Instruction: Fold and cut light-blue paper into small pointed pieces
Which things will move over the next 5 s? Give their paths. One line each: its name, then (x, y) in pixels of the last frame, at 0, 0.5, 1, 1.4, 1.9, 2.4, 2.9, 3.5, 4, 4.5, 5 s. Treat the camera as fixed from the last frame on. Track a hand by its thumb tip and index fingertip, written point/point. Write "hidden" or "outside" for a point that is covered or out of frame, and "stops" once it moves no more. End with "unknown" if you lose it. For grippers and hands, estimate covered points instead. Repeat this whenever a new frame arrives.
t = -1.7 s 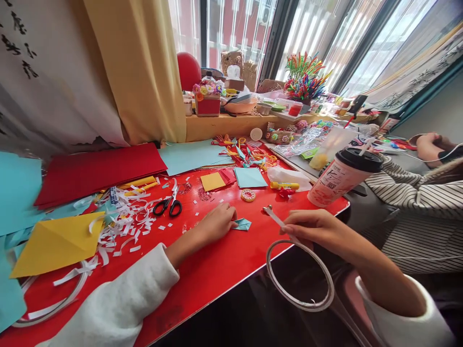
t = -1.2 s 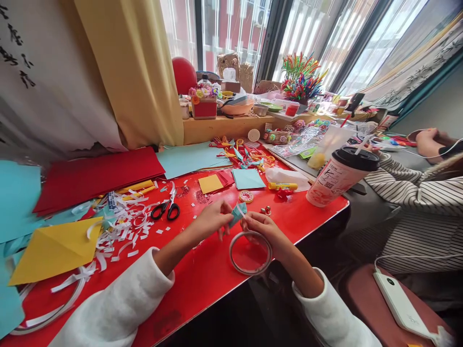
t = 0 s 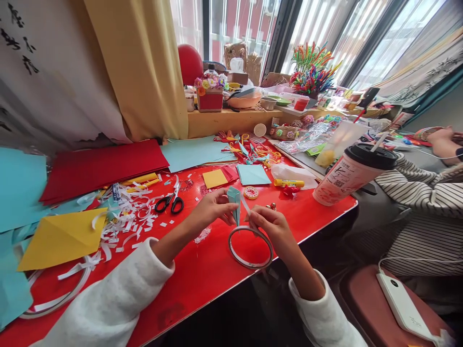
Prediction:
folded light-blue paper piece: (234, 200) (227, 196) (222, 202) (224, 207) (223, 212) (223, 211) (222, 211) (225, 214) (223, 211) (221, 210) (222, 216)
thin white tape roll: (250, 247) (241, 245) (236, 242) (236, 241) (240, 247) (239, 248) (239, 248) (236, 246) (235, 239) (235, 244) (236, 248)
left hand: (243, 206)/(241, 201) (234, 204)/(237, 185) (234, 200)/(232, 196) (235, 203)/(236, 197) (231, 208)/(233, 205) (226, 206)/(231, 204) (224, 196)/(230, 204) (230, 206)/(232, 204) (233, 213)/(231, 204) (234, 211)/(233, 206) (233, 209)/(230, 209)
right hand: (251, 214)/(247, 222) (238, 206)/(234, 216) (236, 207)/(234, 217) (237, 207)/(237, 216) (233, 212)/(237, 223) (232, 213)/(234, 223) (232, 212)/(233, 222) (236, 208)/(235, 217) (241, 206)/(239, 212) (231, 213)/(233, 213) (233, 213)/(234, 220)

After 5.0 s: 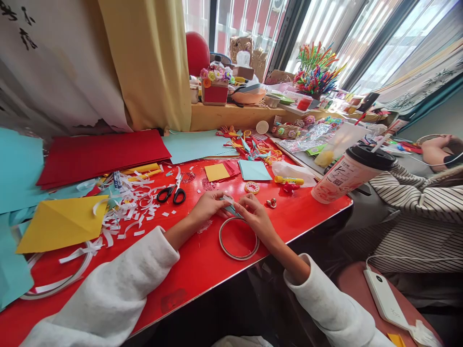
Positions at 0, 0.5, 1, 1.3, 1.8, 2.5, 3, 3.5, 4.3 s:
left hand: (236, 202)/(233, 201) (237, 201)/(235, 199) (226, 186)/(235, 196) (228, 187)/(235, 196) (226, 187)/(233, 195) (235, 203)/(236, 199) (234, 203)/(234, 200) (231, 200)/(230, 200) (230, 195)/(231, 200)
right hand: (236, 204)/(237, 212) (234, 207)/(233, 215) (235, 206)/(233, 214) (235, 206)/(233, 214) (240, 199)/(239, 209) (236, 206)/(243, 204) (233, 209)/(238, 203) (235, 203)/(235, 212) (231, 203)/(234, 211)

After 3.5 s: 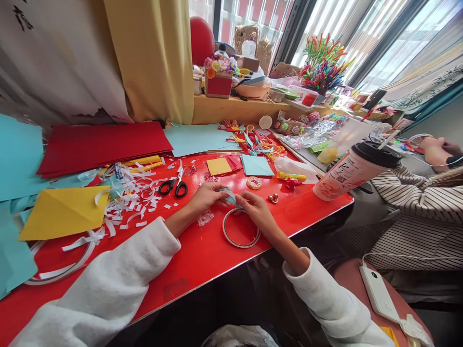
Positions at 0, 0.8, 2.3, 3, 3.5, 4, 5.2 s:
folded light-blue paper piece: (231, 199) (228, 196) (226, 197) (226, 198) (224, 197) (225, 199) (223, 191)
thin white tape roll: (241, 227) (238, 225) (236, 226) (235, 226) (235, 225) (235, 225) (230, 229)
left hand: (234, 193)/(233, 193) (232, 188)/(233, 194) (231, 190)/(229, 191) (232, 191)/(231, 193) (225, 192)/(227, 193) (230, 193)/(229, 195) (223, 183)/(223, 187)
right hand: (238, 196)/(237, 205) (234, 196)/(235, 204) (234, 195)/(238, 204) (233, 197)/(237, 205) (233, 197)/(236, 206) (233, 196)/(236, 206) (228, 197)/(226, 203)

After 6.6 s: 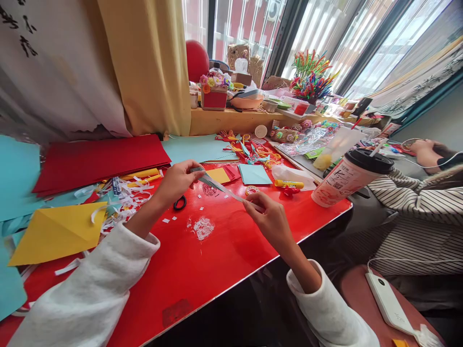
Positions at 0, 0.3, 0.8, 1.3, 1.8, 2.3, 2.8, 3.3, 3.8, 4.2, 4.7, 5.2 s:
folded light-blue paper piece: (207, 178) (206, 178) (206, 182) (206, 181) (206, 182) (203, 182) (210, 180) (211, 171) (212, 173) (210, 175) (190, 169) (213, 213)
thin white tape roll: (253, 206) (240, 206) (240, 207) (242, 215) (239, 219) (233, 221) (237, 222) (237, 221) (237, 224) (236, 222) (217, 213) (229, 187)
left hand: (206, 172)/(205, 174) (207, 170)/(206, 170) (205, 173)/(208, 174) (203, 171)/(207, 171) (205, 172)/(207, 171) (205, 173)/(207, 173) (209, 169)/(209, 162) (222, 178)/(218, 182) (222, 177)/(218, 181) (218, 169)/(212, 179) (189, 144)/(194, 166) (222, 198)/(225, 194)
right hand: (246, 202)/(245, 203) (233, 215)/(231, 196) (221, 196)/(221, 194) (221, 197)/(222, 204) (219, 200)/(221, 206) (216, 203)/(214, 189) (219, 200)/(215, 202) (219, 198)/(215, 188) (221, 198)/(216, 196) (218, 202)/(214, 195) (219, 200)/(215, 201) (234, 185)/(226, 178)

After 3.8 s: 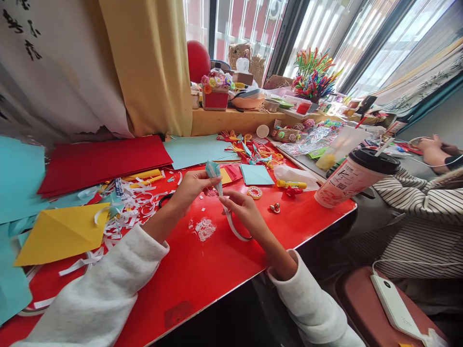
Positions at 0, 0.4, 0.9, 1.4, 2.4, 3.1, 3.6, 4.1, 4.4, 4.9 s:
folded light-blue paper piece: (213, 173) (212, 176) (192, 170) (215, 214) (162, 210) (136, 214) (144, 212) (158, 200) (168, 192) (174, 199)
thin white tape roll: (239, 225) (238, 223) (218, 214) (230, 188) (226, 211) (203, 222) (208, 224) (215, 209) (208, 207) (211, 209)
black-handled scissors: (166, 200) (166, 200) (166, 200) (166, 200) hidden (180, 202) (205, 183) (226, 215) (218, 214) (222, 212)
left hand: (223, 177)/(220, 182) (219, 170)/(214, 180) (191, 145)/(196, 167) (224, 199)/(227, 195) (195, 210)/(187, 216) (165, 219)/(169, 220) (172, 215)/(178, 216) (191, 188)/(197, 186) (196, 185)/(202, 179) (202, 192)/(211, 174)
right hand: (223, 198)/(218, 196) (220, 202)/(215, 196) (221, 201)/(217, 202) (236, 186)/(228, 178) (218, 191)/(212, 190) (178, 202)/(185, 196) (208, 190)/(202, 177) (230, 237)/(211, 205) (223, 228)/(202, 214) (224, 218)/(207, 210)

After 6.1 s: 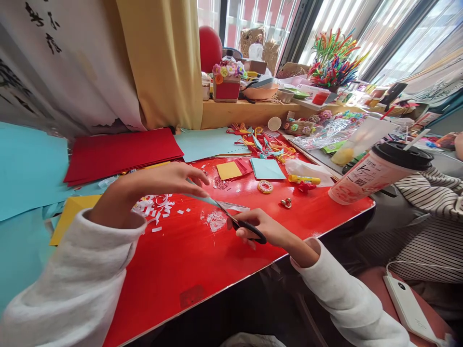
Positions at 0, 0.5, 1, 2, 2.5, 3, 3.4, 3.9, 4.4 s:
folded light-blue paper piece: (200, 198) (213, 164) (212, 166) (211, 170) (169, 125) (251, 169) (236, 185) (240, 187) (246, 186)
black-handled scissors: (239, 223) (243, 210) (242, 211) (241, 215) (243, 223) (237, 225) stops
left hand: (205, 194)/(209, 185) (225, 172)/(221, 175) (224, 175)/(220, 175) (223, 179)/(220, 179) (176, 133)/(184, 126) (240, 192)/(255, 168) (241, 174)/(236, 182) (247, 186)/(244, 193) (243, 196)/(245, 195)
right hand: (235, 233)/(231, 232) (239, 215)/(232, 215) (237, 216)/(235, 219) (237, 222)/(233, 220) (244, 233)/(237, 210) (243, 182)/(233, 189) (234, 200)/(229, 197) (247, 194)/(236, 201) (252, 194)/(237, 200)

